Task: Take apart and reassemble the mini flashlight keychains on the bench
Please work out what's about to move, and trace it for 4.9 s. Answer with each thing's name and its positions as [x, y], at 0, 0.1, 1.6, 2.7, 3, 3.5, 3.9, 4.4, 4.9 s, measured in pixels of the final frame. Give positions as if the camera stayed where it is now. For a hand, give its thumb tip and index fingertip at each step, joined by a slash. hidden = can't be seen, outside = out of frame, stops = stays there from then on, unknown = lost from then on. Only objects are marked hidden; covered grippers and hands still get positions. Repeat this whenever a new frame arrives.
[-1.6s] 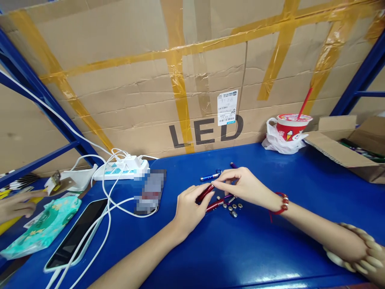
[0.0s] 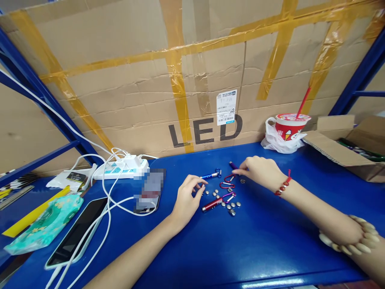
red mini flashlight: [197, 189] [197, 189] [199, 197] hidden hidden hidden hidden hidden hidden
blue mini flashlight with silver tip: [209, 177] [209, 177] [203, 180] [201, 184] [203, 185] [205, 191] [198, 190] [196, 188] [203, 189]
left hand: [203, 187]/[208, 185] [202, 186]/[208, 183] [200, 183]/[207, 179] [204, 184]/[207, 180] [206, 186]/[209, 181] [210, 190]/[212, 183] [203, 186]/[203, 191] [200, 182]/[203, 189] [204, 185]/[207, 193]
right hand: [235, 170]/[241, 173] [230, 166]/[232, 167] [211, 185]/[204, 178] [212, 180]/[209, 183] [211, 180]/[210, 183] [215, 178]/[213, 177] [215, 182]/[213, 185] [214, 186]/[205, 179] [212, 192]/[206, 189]

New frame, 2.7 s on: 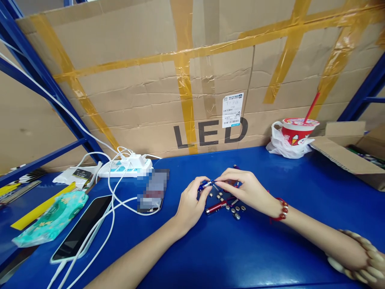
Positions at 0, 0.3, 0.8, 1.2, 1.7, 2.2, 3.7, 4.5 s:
blue mini flashlight with silver tip: [206, 185] [208, 187] [211, 193] [203, 191] [201, 189] [208, 191] [208, 189] [210, 194]
left hand: [209, 186]/[212, 182] [211, 188]/[214, 183] [215, 192]/[217, 185] [208, 187]/[207, 193] [205, 183]/[208, 191] [209, 187]/[211, 195] [210, 187]/[212, 185] [211, 192]/[217, 191]
right hand: [218, 182]/[215, 185] [217, 182]/[215, 185] [220, 181]/[218, 179] [220, 185]/[219, 187] [219, 189]/[210, 181] [217, 195]/[210, 191] [222, 176]/[219, 179] [229, 167]/[224, 168]

